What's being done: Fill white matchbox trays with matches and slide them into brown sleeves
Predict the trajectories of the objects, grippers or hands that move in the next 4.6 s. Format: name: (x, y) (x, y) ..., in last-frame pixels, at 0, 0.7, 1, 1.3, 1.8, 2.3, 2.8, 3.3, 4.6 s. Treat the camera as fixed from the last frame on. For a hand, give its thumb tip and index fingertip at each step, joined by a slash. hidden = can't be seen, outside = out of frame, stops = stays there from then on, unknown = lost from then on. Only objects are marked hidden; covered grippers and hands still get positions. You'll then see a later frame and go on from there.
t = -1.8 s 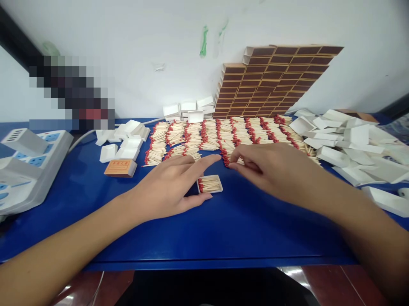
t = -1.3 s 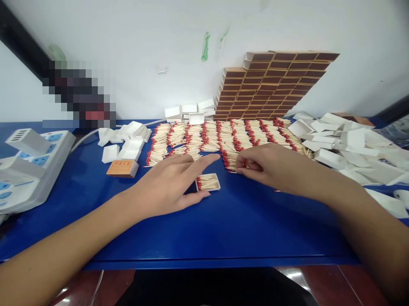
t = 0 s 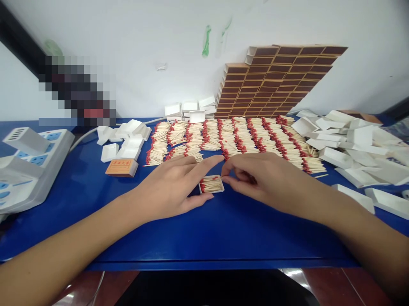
red-tipped match: hidden hidden hidden (235, 168) (217, 178) hidden hidden hidden hidden
red-tipped match: hidden hidden hidden hidden hidden hidden hidden (235, 166) (212, 184)
right hand: (229, 177)/(229, 180) (246, 168)/(240, 172) (242, 168)/(241, 172) (242, 168)/(242, 172) (226, 178)/(226, 180) (226, 181)/(223, 182) (235, 171)/(234, 175) (243, 166)/(240, 169) (219, 182)/(220, 184)

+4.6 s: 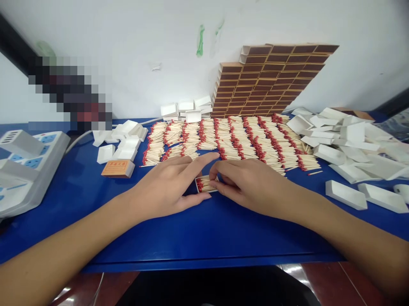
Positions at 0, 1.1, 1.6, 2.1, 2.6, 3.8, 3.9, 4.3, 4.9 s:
red-tipped match: hidden hidden hidden (230, 169) (229, 168) (213, 179) (208, 184) hidden hidden
right hand: (215, 181)/(216, 183) (237, 163)/(234, 166) (235, 163)/(235, 168) (233, 169)/(238, 172) (232, 167)/(237, 170) (218, 178)/(225, 181) (213, 182)/(221, 184) (214, 179)/(217, 181) (238, 163)/(241, 169)

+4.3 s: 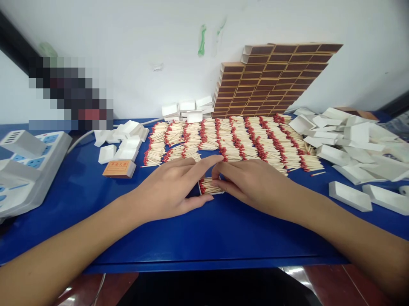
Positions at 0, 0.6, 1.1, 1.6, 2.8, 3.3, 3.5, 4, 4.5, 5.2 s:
red-tipped match: hidden (235, 165) (221, 169) (212, 184) hidden hidden hidden hidden hidden hidden
red-tipped match: hidden hidden hidden hidden (232, 170) (233, 169) (232, 169) (213, 177) hidden hidden
right hand: (216, 179)/(219, 181) (241, 163)/(243, 169) (226, 169)/(232, 173) (220, 182)/(223, 185) (241, 169)/(245, 173) (241, 167)/(242, 169) (242, 167)/(244, 171) (224, 176)/(223, 177) (221, 181)/(223, 188) (216, 182)/(219, 187)

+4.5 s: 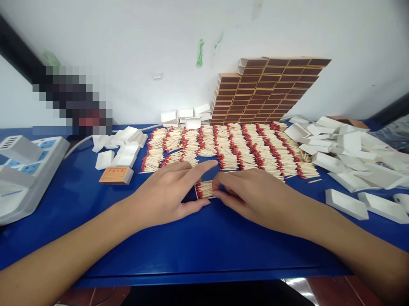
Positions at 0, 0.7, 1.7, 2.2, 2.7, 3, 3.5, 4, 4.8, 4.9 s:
red-tipped match: hidden hidden (225, 175) (210, 187) hidden hidden hidden hidden hidden hidden
right hand: (219, 189)/(221, 195) (213, 190)/(217, 195) (232, 173)/(238, 179) (217, 186)/(219, 188) (222, 184)/(226, 188) (220, 187)/(225, 191) (216, 188)/(218, 190) (226, 178)/(221, 180) (232, 171)/(237, 177) (231, 172)/(238, 178)

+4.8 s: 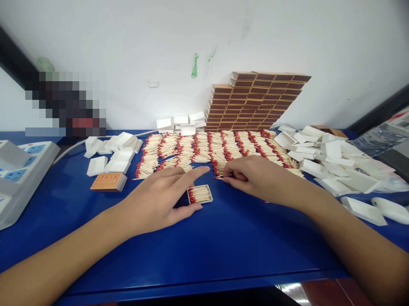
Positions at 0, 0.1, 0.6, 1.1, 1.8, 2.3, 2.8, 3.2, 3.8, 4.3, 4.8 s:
white matchbox tray: (199, 195) (199, 195) (199, 195) (199, 195) (199, 195) (199, 195) (199, 195) (199, 195) (203, 195) (208, 190) (206, 198)
red-tipped match: (220, 178) (222, 180) (205, 193) hidden hidden hidden hidden hidden hidden hidden hidden
left hand: (199, 203)/(208, 171) (198, 203)/(208, 171) (202, 205)/(210, 169) (202, 206)/(211, 170) (202, 206)/(211, 172) (201, 206)/(212, 171) (201, 207)/(212, 170) (202, 208)/(211, 171) (199, 207)/(200, 172) (197, 201)/(203, 190) (197, 201)/(203, 184)
right hand: (226, 177)/(231, 183) (225, 179)/(232, 185) (214, 192)/(214, 194) (212, 197)/(212, 199) (208, 200)/(212, 202) (205, 198)/(204, 200) (205, 194)/(206, 196) (210, 193)/(212, 195) (208, 206)/(210, 193) (208, 189)/(212, 183) (227, 72)/(223, 65)

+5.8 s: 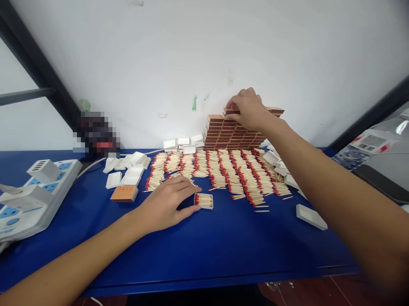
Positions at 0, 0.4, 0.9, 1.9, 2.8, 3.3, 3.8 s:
white matchbox tray: (204, 201) (204, 201) (204, 201) (201, 205) (209, 189) (209, 182) (208, 178)
brown matchbox sleeve: (232, 110) (232, 107) (207, 180) (190, 183) (189, 181) stops
left hand: (199, 207)/(203, 192) (200, 208)/(204, 192) (200, 216)/(200, 197) (191, 192)/(186, 175) (190, 190)/(185, 176) (189, 186)/(189, 175) (189, 186)/(187, 173)
right hand: (223, 115)/(227, 110) (224, 105)/(228, 107) (206, 183)/(206, 182) (210, 218)/(205, 205) (213, 197)/(208, 184) (214, 190)/(209, 178) (210, 184)/(211, 174)

